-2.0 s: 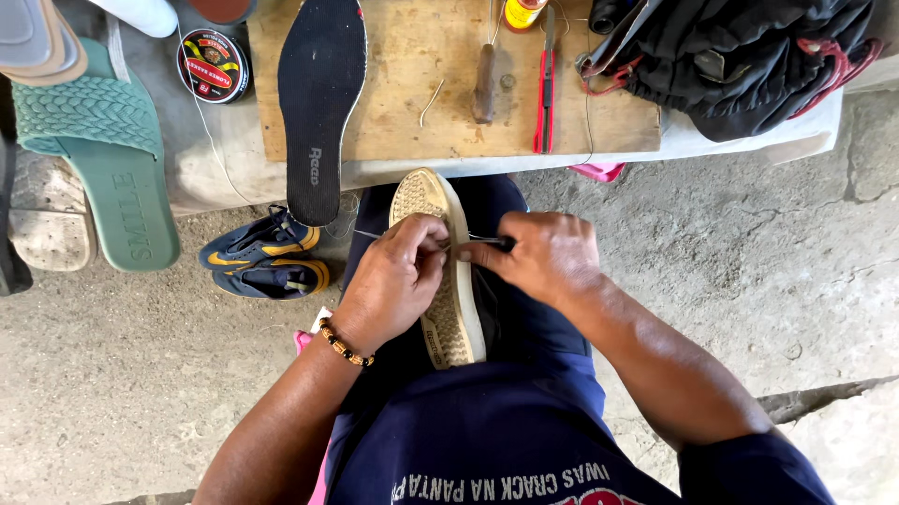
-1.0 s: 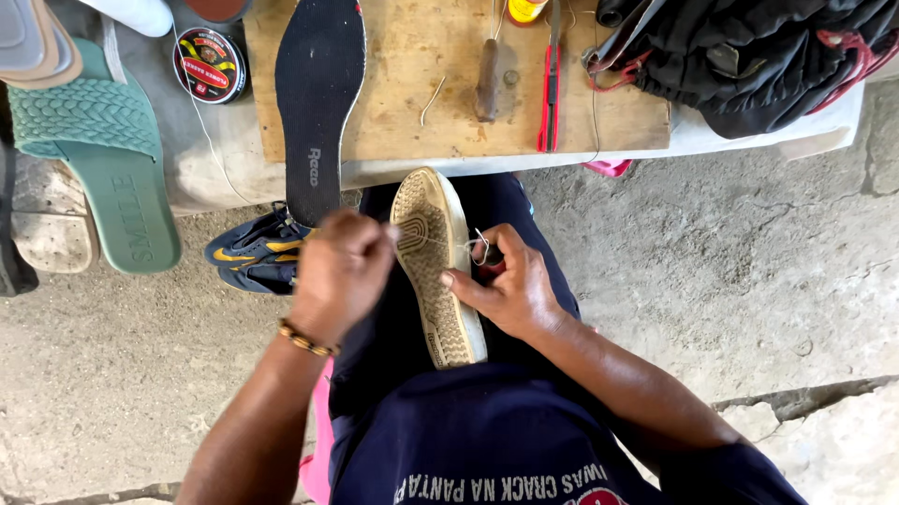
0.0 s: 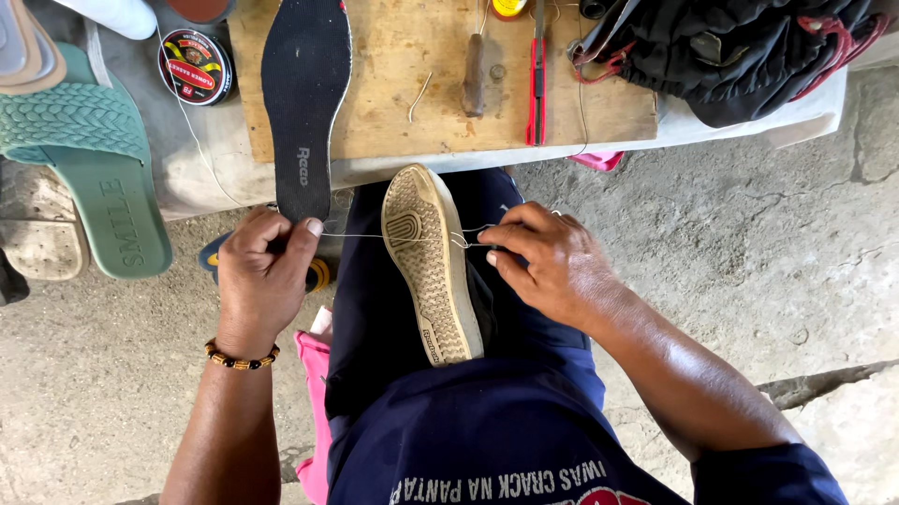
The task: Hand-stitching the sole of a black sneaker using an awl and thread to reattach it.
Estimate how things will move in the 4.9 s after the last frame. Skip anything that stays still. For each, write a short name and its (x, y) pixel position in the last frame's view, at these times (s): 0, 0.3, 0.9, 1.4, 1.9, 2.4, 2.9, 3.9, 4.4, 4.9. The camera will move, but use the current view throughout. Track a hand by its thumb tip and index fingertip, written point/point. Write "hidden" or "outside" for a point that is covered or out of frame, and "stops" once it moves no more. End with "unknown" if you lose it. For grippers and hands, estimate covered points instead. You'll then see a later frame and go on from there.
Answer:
dark-handled stitching awl: (494, 247) (604, 277) (526, 260) (477, 251) (563, 225) (520, 240) (491, 260) (487, 259) (476, 259) (469, 261)
white stitching thread: (421, 238) (466, 233) (478, 243) (455, 246) (463, 239) (467, 230) stops
left hand: (305, 220)/(288, 255) (307, 234)/(292, 273) (417, 265)/(402, 254) (385, 236)/(356, 248) (344, 239)/(343, 248) (309, 214)/(304, 205) (404, 263)/(404, 232) (447, 264)/(432, 204) stops
right hand: (491, 251)/(482, 237) (601, 269)/(569, 275) (531, 231)/(533, 271) (439, 253)/(476, 251) (524, 219)/(519, 207) (501, 248)/(491, 229) (479, 269)/(461, 239) (484, 256)/(460, 243) (479, 259)/(470, 253) (476, 255)/(463, 249)

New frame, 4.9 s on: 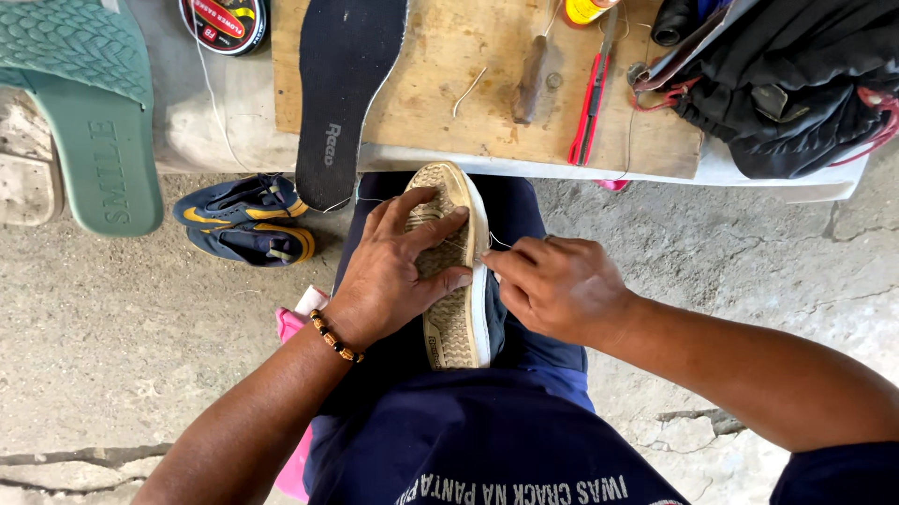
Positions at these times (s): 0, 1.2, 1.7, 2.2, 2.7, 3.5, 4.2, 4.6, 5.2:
black sneaker with cream sole: (452, 265) (448, 265) (455, 271) (459, 274) stops
dark-handled stitching awl: (497, 274) (496, 265) (501, 260) (503, 258) (503, 257) (504, 260) (506, 265) (541, 264) (515, 269)
white stitching thread: (494, 238) (494, 238) (449, 239) (453, 242) (446, 244) (460, 251) (470, 250) (495, 249) (439, 236)
left hand: (475, 276)/(467, 204) (471, 277)/(461, 207) (440, 244)/(441, 239) (449, 247)/(442, 243) (450, 260)/(453, 235) (447, 278)/(458, 247) (486, 289)/(492, 209) (480, 291)/(477, 215) (340, 193)/(317, 227)
right hand: (505, 268)/(493, 259) (486, 266)/(480, 255) (494, 269)/(495, 250) (489, 264)/(500, 247) (490, 265)/(497, 248) (486, 258)/(495, 246) (487, 272)/(486, 266) (524, 259)/(527, 254) (472, 288)/(506, 244)

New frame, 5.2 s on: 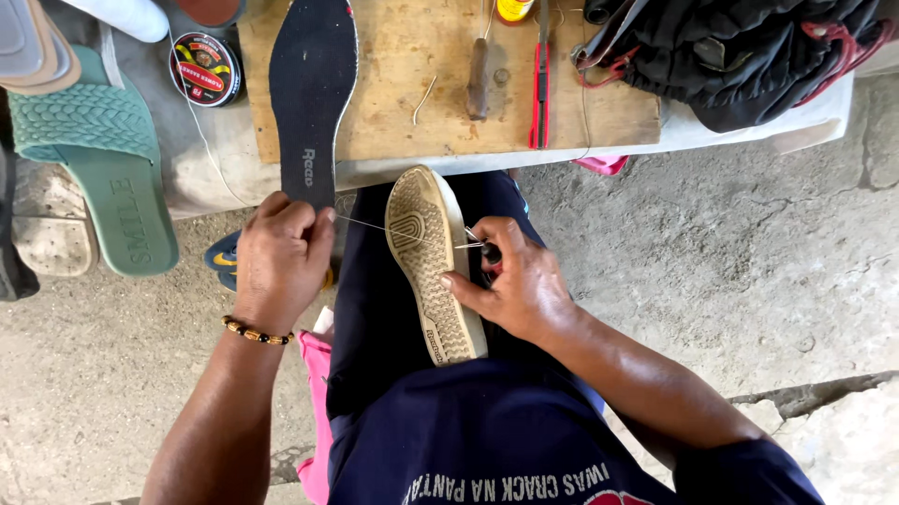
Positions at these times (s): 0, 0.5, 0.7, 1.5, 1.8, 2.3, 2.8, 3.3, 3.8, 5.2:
dark-handled stitching awl: (487, 252) (494, 248) (497, 254) (513, 263) (514, 265) (510, 259) (497, 250) (514, 261) (490, 249) (575, 218)
white stitching thread: (421, 237) (424, 246) (423, 246) (468, 248) (468, 248) (466, 250) (466, 245) (467, 251) (471, 243) (477, 239)
left hand: (323, 209)/(306, 242) (316, 217)/(294, 243) (318, 218)/(300, 245) (384, 261)/(388, 252) (403, 260)/(406, 247) (406, 255)/(408, 245) (405, 254)/(409, 244) (406, 256)/(411, 246) (418, 259)/(416, 247) (379, 240)/(344, 225)
right hand: (450, 277)/(474, 231) (486, 251)/(481, 235) (488, 254)/(475, 240) (501, 274)/(489, 264) (500, 270)/(492, 254) (502, 257)/(493, 243) (492, 252)/(483, 234) (501, 266)/(488, 253) (478, 256)/(468, 212) (552, 226)/(556, 204)

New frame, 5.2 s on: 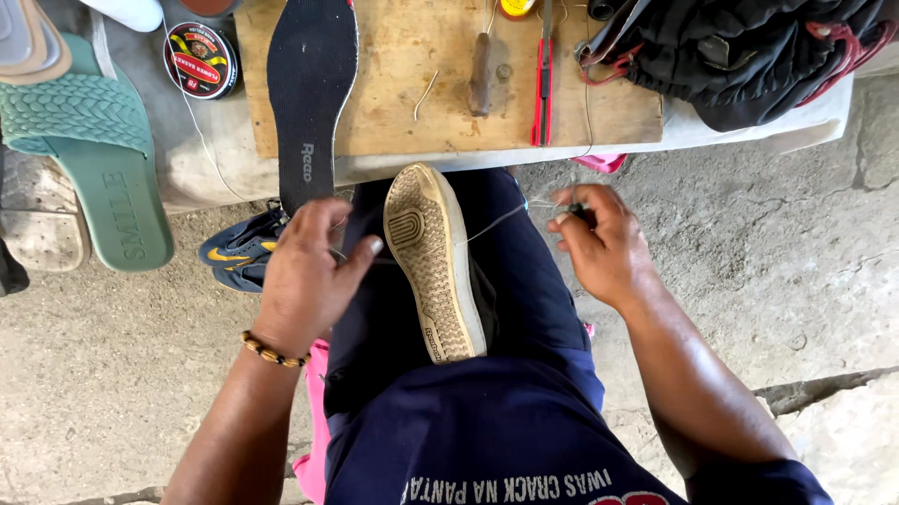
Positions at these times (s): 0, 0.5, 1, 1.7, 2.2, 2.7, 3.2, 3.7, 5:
dark-handled stitching awl: (577, 215) (497, 265) (497, 265) (493, 253) (486, 258) (484, 252) (484, 250) (493, 253) (490, 257)
white stitching thread: (478, 236) (477, 217) (477, 217) (477, 217) (477, 217) (477, 217) (441, 246) (451, 251) (424, 239)
left hand: (378, 236)/(342, 220) (445, 266)/(421, 193) (456, 266)/(436, 195) (455, 271)/(438, 199) (457, 272)/(438, 201) (427, 267)/(417, 222) (433, 251)/(443, 246) (436, 269)/(441, 239) (314, 200)/(304, 223)
right hand: (553, 223)/(558, 201) (485, 269)/(466, 242) (492, 266)/(466, 246) (480, 268)/(467, 254) (476, 271)/(467, 260) (476, 264)/(471, 247) (469, 257)/(485, 254) (468, 257)/(498, 249) (449, 279)/(481, 249)

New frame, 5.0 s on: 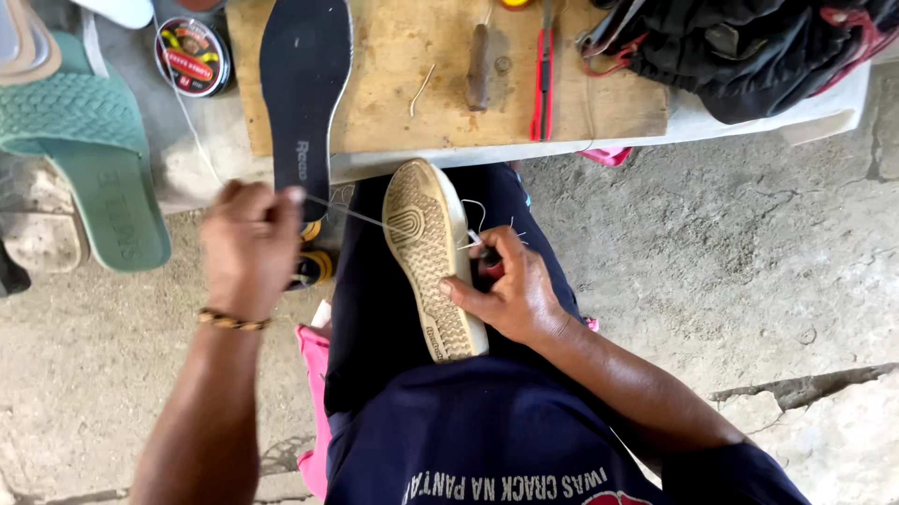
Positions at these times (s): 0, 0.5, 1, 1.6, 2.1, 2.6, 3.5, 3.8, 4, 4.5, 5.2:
dark-handled stitching awl: (487, 255) (495, 251) (552, 279) (483, 263) (480, 260) (502, 274) (490, 269) (485, 263) (493, 258) (476, 266) (488, 256)
white stitching thread: (421, 237) (461, 246) (486, 243) (469, 251) (464, 249) (486, 231) stops
left hand: (309, 198)/(299, 222) (326, 231)/(318, 208) (390, 268)/(383, 234) (428, 279)/(429, 268) (389, 238)/(356, 237) (420, 276)/(400, 207) (450, 273)/(432, 205) (449, 275)/(433, 203) (449, 276)/(433, 203) (450, 274)/(434, 202) (395, 256)/(394, 250)
right hand: (446, 278)/(479, 247) (489, 250)/(477, 233) (541, 266)/(519, 256) (441, 279)/(474, 263) (445, 276)/(477, 272) (500, 280)/(483, 249) (490, 266)/(464, 254) (480, 263)/(457, 255) (480, 272)/(462, 259) (471, 264)/(459, 256) (473, 266)/(474, 249)

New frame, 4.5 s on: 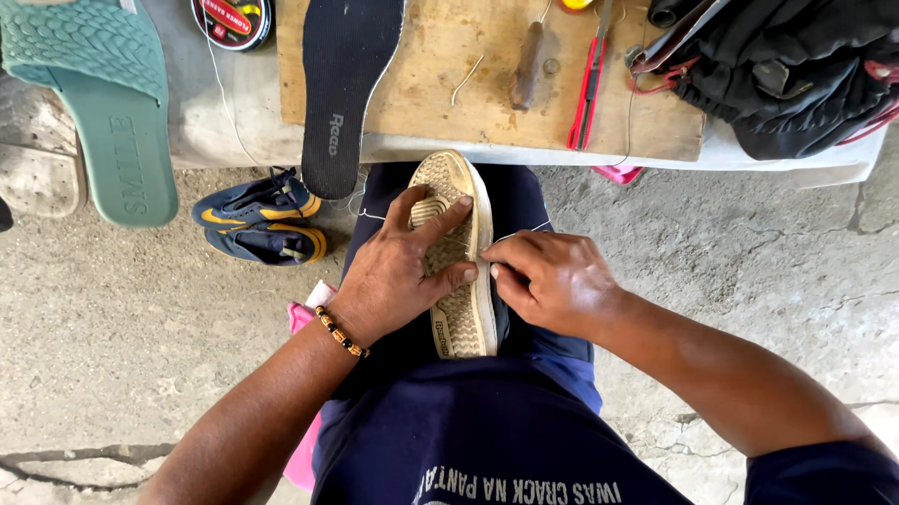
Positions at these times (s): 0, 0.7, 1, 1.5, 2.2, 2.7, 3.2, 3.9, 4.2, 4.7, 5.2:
black sneaker with cream sole: (455, 254) (459, 259) (463, 259) (466, 261) stops
dark-handled stitching awl: (503, 267) (515, 258) (511, 260) (508, 256) (513, 259) (513, 263) (574, 268) (525, 262) (528, 261) (661, 299) (524, 267)
white stitching thread: (520, 233) (520, 233) (469, 250) (478, 253) (481, 257) (482, 257) (517, 260) (476, 252) (506, 257) (551, 252) (501, 254)
left hand: (476, 271)/(468, 195) (421, 245)/(421, 240) (446, 240)/(446, 240) (455, 258)/(470, 246) (453, 264)/(464, 244) (485, 278)/(493, 205) (490, 291)/(494, 210) (339, 185)/(350, 149) (391, 223)/(403, 183) (439, 254)/(433, 216) (416, 238)/(410, 211)
right hand: (498, 264)/(487, 254) (498, 266)/(500, 249) (493, 263)/(503, 250) (493, 263)/(499, 245) (493, 266)/(521, 261) (494, 275)/(519, 253) (562, 275)/(552, 275) (513, 272)/(516, 248) (523, 263)/(512, 246) (661, 308)/(621, 308) (480, 282)/(508, 215)

